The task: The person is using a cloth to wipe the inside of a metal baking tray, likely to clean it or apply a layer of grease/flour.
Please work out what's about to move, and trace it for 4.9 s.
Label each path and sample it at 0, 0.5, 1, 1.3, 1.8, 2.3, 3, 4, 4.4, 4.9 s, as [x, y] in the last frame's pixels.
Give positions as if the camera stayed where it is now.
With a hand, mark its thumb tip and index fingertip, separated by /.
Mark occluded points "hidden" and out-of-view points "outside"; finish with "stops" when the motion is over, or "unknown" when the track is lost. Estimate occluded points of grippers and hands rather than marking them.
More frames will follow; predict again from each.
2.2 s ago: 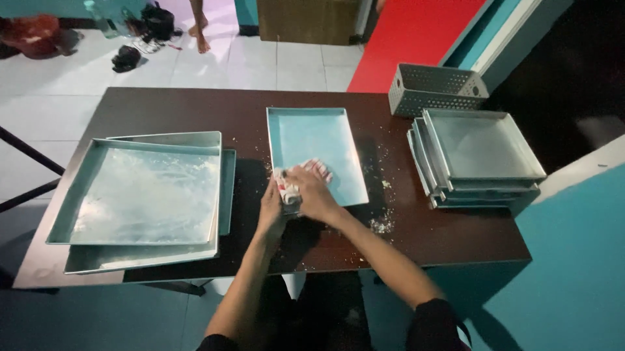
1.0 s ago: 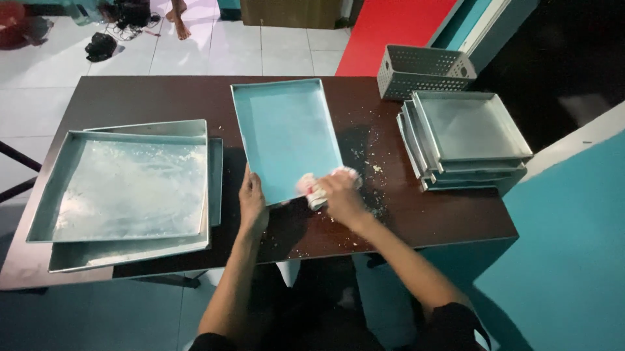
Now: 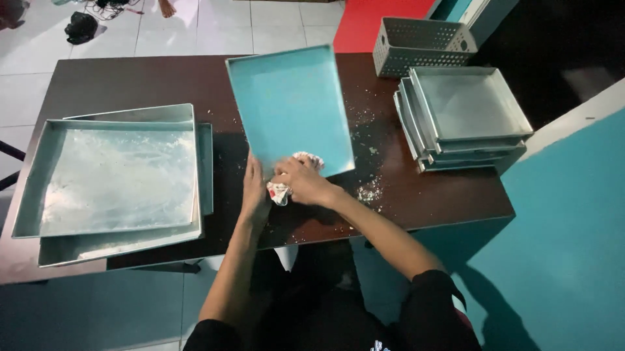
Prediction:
small metal baking tray: [291, 115] [290, 116] [275, 108] [293, 108] [276, 108] [271, 117] [291, 135] [285, 118] [280, 118] [290, 121]
white cloth with red stripes: [293, 176] [317, 170] [309, 169] [307, 174] [319, 153] [326, 157] [336, 132] [305, 171] [339, 160] [287, 175]
left hand: [256, 148]/[254, 137] [260, 151]/[253, 139] [249, 147]/[241, 133] [263, 155]/[254, 139] [244, 149]/[234, 135] [244, 154]/[231, 140] [253, 160]/[247, 144] [251, 152]/[243, 140] [246, 149]/[242, 136] [254, 151]/[252, 138]
right hand: [294, 194]/[276, 186] [319, 186]/[305, 175] [322, 174]/[303, 167] [312, 189]/[293, 175] [317, 159]/[313, 146] [331, 166]/[327, 155] [326, 136]/[324, 130] [308, 185]/[299, 175] [335, 172]/[337, 161] [291, 190]/[275, 180]

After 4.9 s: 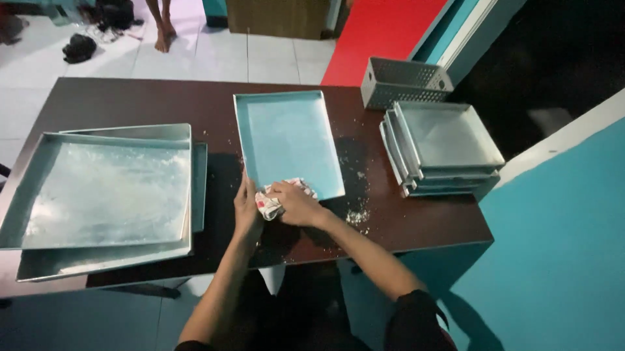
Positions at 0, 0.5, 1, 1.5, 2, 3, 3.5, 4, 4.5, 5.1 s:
small metal baking tray: [287, 147] [278, 146] [289, 150] [297, 164] [276, 155] [299, 124] [307, 171] [311, 175] [292, 159] [288, 161]
white cloth with red stripes: [281, 198] [322, 187] [279, 184] [282, 124] [308, 161] [352, 148] [373, 153] [308, 139] [280, 202] [285, 199]
left hand: [252, 174]/[249, 162] [250, 171]/[243, 160] [254, 178]/[252, 166] [260, 190]/[257, 177] [243, 184]/[235, 170] [241, 162]/[239, 155] [244, 160]/[257, 172] [256, 166]/[274, 185] [235, 161]/[242, 165] [252, 165]/[258, 179]
right hand: [285, 213]/[269, 203] [322, 207]/[312, 190] [277, 196]/[259, 186] [282, 137]/[264, 119] [315, 169]/[303, 157] [340, 146]/[349, 132] [357, 144]/[362, 142] [315, 154]/[304, 127] [272, 210]/[262, 201] [276, 206]/[270, 188]

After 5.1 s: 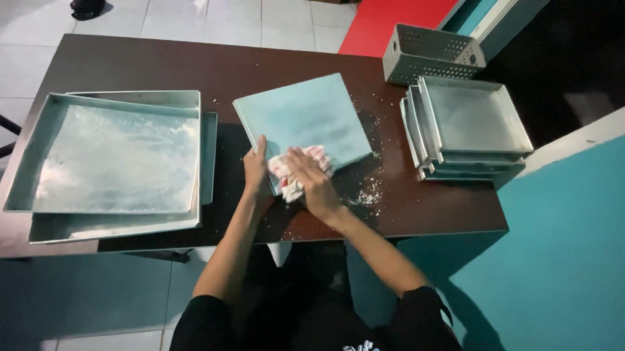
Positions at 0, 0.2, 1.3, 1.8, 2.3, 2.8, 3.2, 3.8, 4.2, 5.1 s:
small metal baking tray: [303, 132] [301, 129] [294, 134] [292, 134] [298, 138] [312, 132] [309, 134] [311, 148] [300, 157] [296, 149]
white cloth with red stripes: [298, 171] [282, 191] [339, 159] [357, 146] [361, 150] [300, 174] [272, 140] [275, 129] [337, 109] [347, 123]
left hand: [265, 132]/[270, 148] [264, 139]/[268, 154] [254, 140]/[259, 145] [251, 144]/[259, 148] [258, 145]/[261, 151] [256, 142]/[270, 152] [267, 146]/[248, 145] [273, 154]/[273, 174] [272, 153]/[268, 175] [256, 147]/[255, 171]
right hand: [288, 177]/[283, 158] [272, 197]/[262, 185] [324, 168]/[324, 147] [354, 160]/[357, 128] [356, 162]/[362, 132] [275, 194]/[272, 164] [249, 161]/[249, 125] [258, 149]/[256, 113] [323, 103]/[328, 88] [334, 125]/[338, 104]

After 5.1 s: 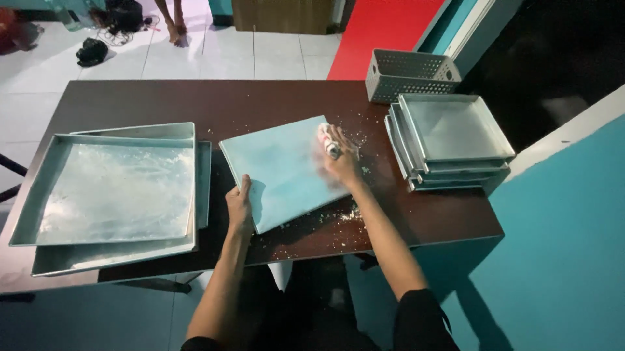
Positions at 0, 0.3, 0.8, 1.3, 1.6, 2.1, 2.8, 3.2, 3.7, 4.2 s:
small metal baking tray: [287, 172] [292, 166] [286, 158] [293, 156] [286, 160] [299, 160] [299, 162] [290, 160] [306, 166] [305, 172]
white cloth with red stripes: [335, 144] [312, 177] [335, 166] [283, 205] [332, 174] [288, 213] [291, 185] [322, 190] [293, 204] [279, 142]
left hand: [249, 173]/[249, 195] [251, 167]/[255, 189] [241, 171]/[250, 187] [249, 169]/[264, 182] [244, 166]/[258, 179] [254, 170]/[265, 184] [254, 166]/[268, 181] [248, 166]/[258, 178] [245, 160]/[275, 177] [268, 171]/[282, 193]
right hand: [322, 147]/[325, 128] [298, 191]/[296, 161] [326, 178]/[322, 151] [260, 231]/[256, 197] [320, 182]/[315, 158] [268, 230]/[261, 205] [278, 202]/[268, 171] [308, 199]/[302, 175] [268, 237]/[265, 195] [262, 157]/[256, 131]

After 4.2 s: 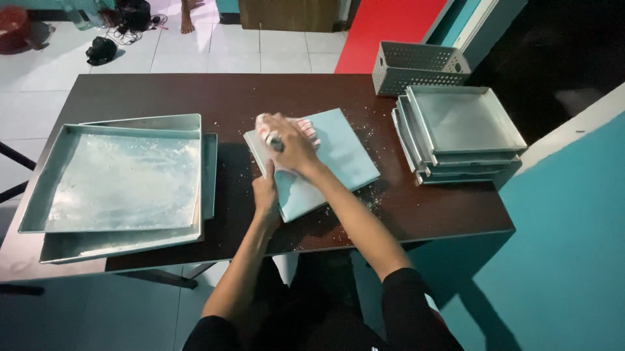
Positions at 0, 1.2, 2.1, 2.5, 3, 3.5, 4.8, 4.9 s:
small metal baking tray: [311, 163] [297, 158] [290, 152] [297, 147] [295, 150] [305, 156] [291, 145] [287, 151]
white cloth with red stripes: [285, 133] [326, 144] [346, 153] [304, 193] [333, 164] [289, 168] [313, 187] [343, 163]
left hand: [275, 161]/[288, 184] [265, 159]/[259, 151] [266, 156]/[247, 153] [264, 157]/[250, 155] [271, 159]/[257, 157] [278, 161]/[268, 154] [258, 157]/[239, 154] [262, 159]/[223, 151]
right hand: [269, 148]/[262, 122] [318, 158]/[309, 132] [340, 167]/[335, 143] [294, 201]/[281, 187] [318, 183]/[315, 152] [277, 185]/[272, 174] [300, 201]/[292, 178] [336, 174]/[331, 148]

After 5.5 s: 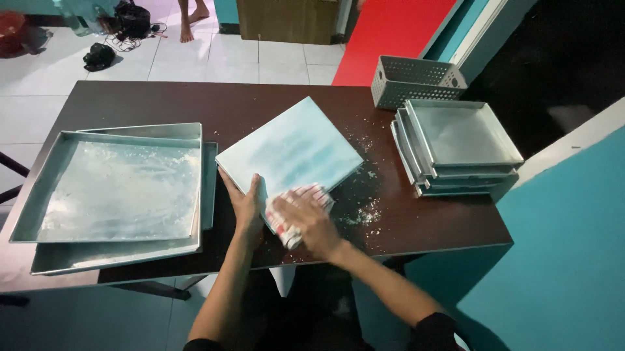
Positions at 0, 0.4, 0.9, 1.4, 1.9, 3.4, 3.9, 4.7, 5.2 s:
small metal baking tray: [290, 162] [294, 171] [308, 182] [311, 177] [297, 153] [302, 166] [300, 177] [288, 159] [324, 184]
white cloth with red stripes: [297, 212] [339, 143] [285, 146] [287, 193] [301, 209] [283, 180] [303, 135] [288, 200] [283, 159]
left hand: [260, 175]/[217, 168] [266, 178]/[223, 161] [271, 176]/[241, 158] [260, 171]/[241, 161] [267, 166]/[250, 156] [233, 172]/[264, 179] [260, 171]/[263, 185] [231, 165]/[255, 174] [250, 162]/[270, 173]
right hand: [285, 221]/[274, 206] [322, 147]/[341, 128] [270, 166]/[262, 137] [268, 216]/[263, 197] [290, 232]/[279, 208] [269, 186]/[252, 178] [299, 148]/[285, 131] [274, 211]/[266, 193] [278, 166]/[259, 149]

